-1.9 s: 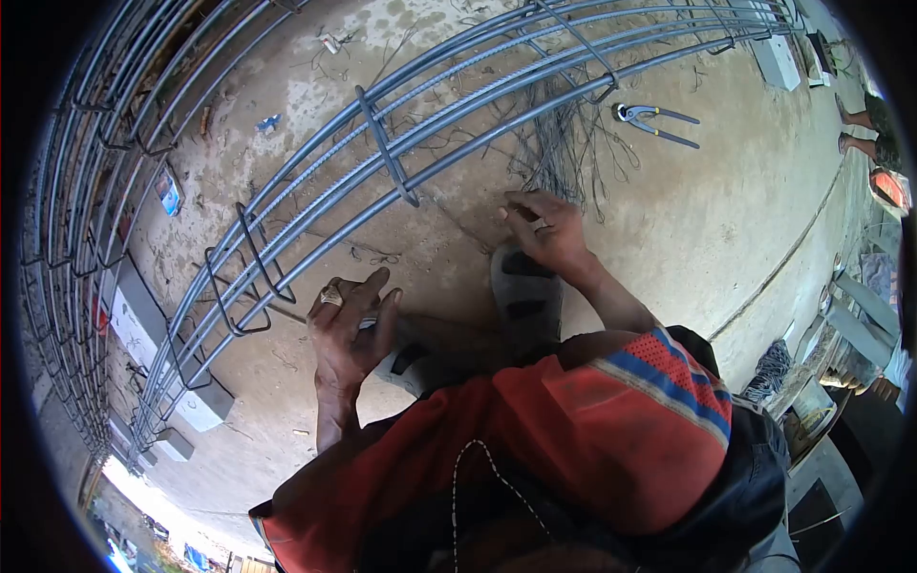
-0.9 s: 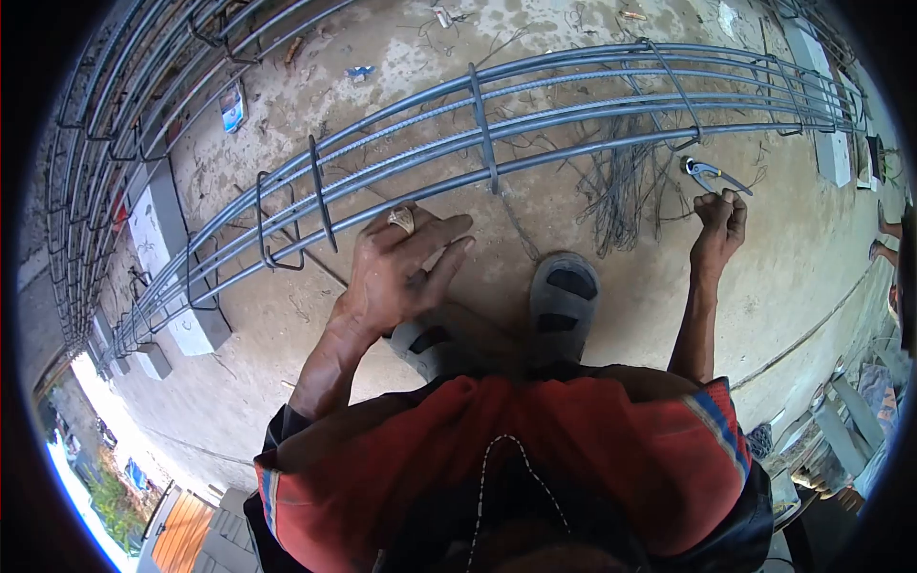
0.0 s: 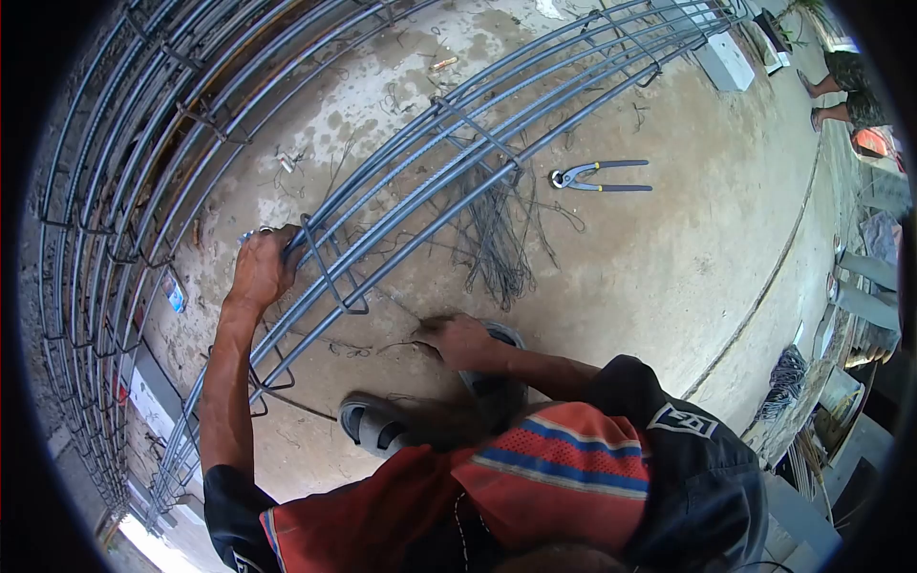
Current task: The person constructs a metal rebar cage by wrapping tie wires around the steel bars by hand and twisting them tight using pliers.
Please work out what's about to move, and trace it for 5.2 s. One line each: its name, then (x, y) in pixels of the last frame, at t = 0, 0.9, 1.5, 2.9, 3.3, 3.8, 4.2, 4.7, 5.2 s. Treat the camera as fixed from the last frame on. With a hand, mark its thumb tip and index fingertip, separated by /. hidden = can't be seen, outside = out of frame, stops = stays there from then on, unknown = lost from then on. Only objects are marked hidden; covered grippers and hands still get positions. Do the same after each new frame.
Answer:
thin piece of tie wire: (401, 344) (388, 344) (343, 294) hidden hidden hidden (384, 272) hidden hidden
left hand: (298, 249)/(296, 234) (296, 259)/(290, 241) (301, 247)/(308, 211) (293, 256)/(298, 225) stops
right hand: (421, 348)/(420, 338) (415, 348)/(414, 339) (363, 333)/(344, 300) (350, 311)/(348, 310) (352, 311)/(347, 306) (353, 317)/(351, 307) (390, 285)/(386, 265) (350, 320)/(334, 300) (360, 312)/(341, 293)

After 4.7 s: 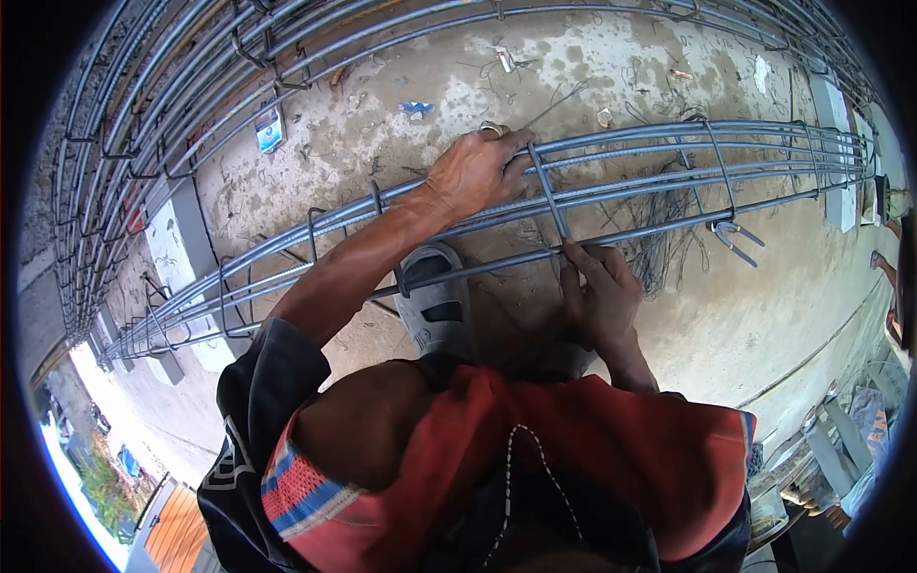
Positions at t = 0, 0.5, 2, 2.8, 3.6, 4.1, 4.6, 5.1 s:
thin piece of tie wire: hidden hidden (519, 115) (506, 144) (521, 150) (548, 144) (536, 138) (544, 136)
left hand: (523, 163)/(528, 135) (533, 159)/(528, 137) (487, 134)/(491, 134) (527, 186)/(515, 177) (521, 176)/(512, 171) (522, 162)/(519, 156) (514, 158)/(524, 144) (517, 157)/(524, 142)
right hand: (561, 266)/(564, 242) (569, 263)/(573, 239) (545, 87)/(526, 90) (527, 121)/(514, 120) (552, 140)/(539, 131) (594, 165)/(574, 157) (571, 152)/(560, 138) (586, 145)/(562, 130)

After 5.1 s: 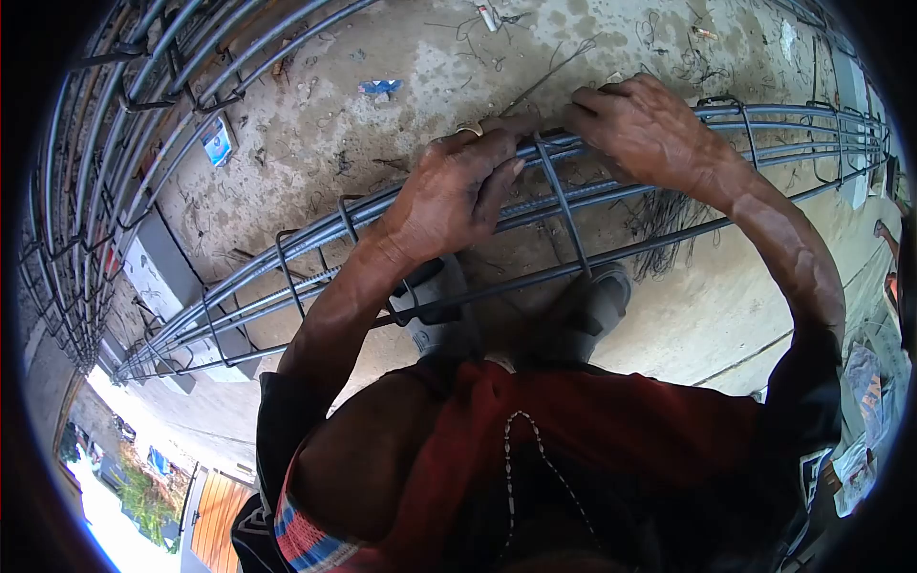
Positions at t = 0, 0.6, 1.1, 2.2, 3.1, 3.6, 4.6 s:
thin piece of tie wire: (547, 129) (548, 131) (537, 116) (544, 163) (533, 146) (554, 116) (546, 165)
left hand: (514, 167)/(523, 144) (511, 170)/(516, 157) (536, 172)/(539, 136) (538, 182)/(556, 147) (547, 180)/(551, 169) (558, 114)/(538, 110) (539, 162)/(542, 135)
right hand: (600, 134)/(570, 114) (607, 116)/(582, 116) (566, 103)/(549, 92) (541, 190)/(551, 190) (536, 152)/(536, 148) (547, 175)/(559, 155) (558, 221)/(568, 205)

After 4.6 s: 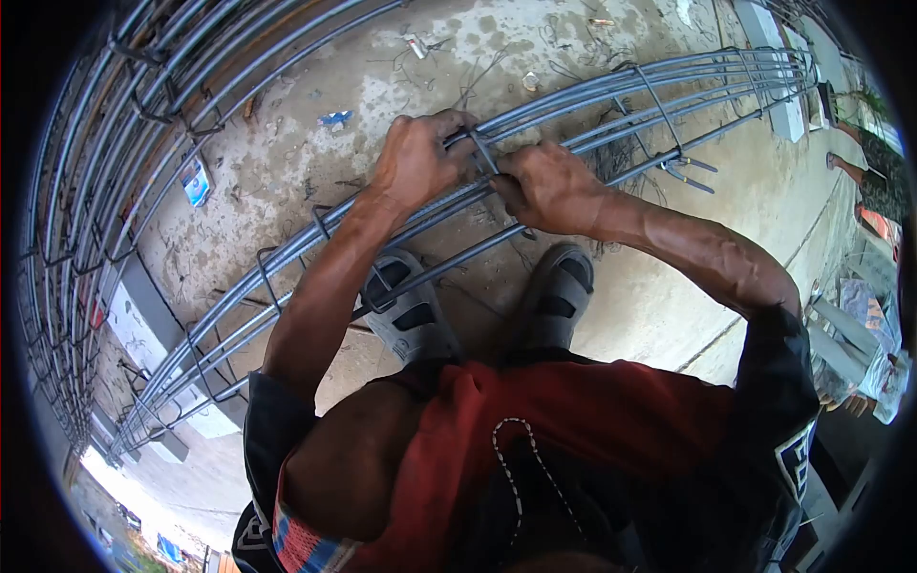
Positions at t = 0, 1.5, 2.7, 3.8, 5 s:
pliers with dark and yellow handles: (685, 169) (560, 270) (519, 66) (490, 72) (511, 138)
thin piece of tie wire: (477, 146) (469, 115) (455, 108) (446, 128) (458, 133)
right hand: (497, 191)/(503, 177) (568, 288)/(556, 265) (577, 36)/(500, 58) (521, 30)/(440, 25) (521, 182)/(567, 183)

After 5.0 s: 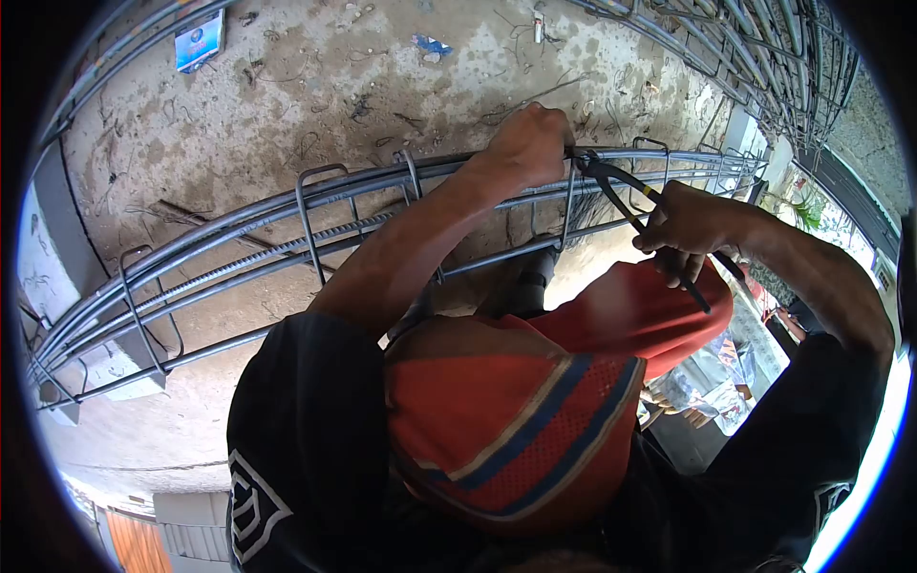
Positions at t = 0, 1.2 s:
pliers with dark and yellow handles: (642, 209) (679, 196)
left hand: (549, 154)/(562, 142) (643, 173)/(645, 156)
right hand: (638, 243)/(654, 252) (703, 212)/(715, 162)

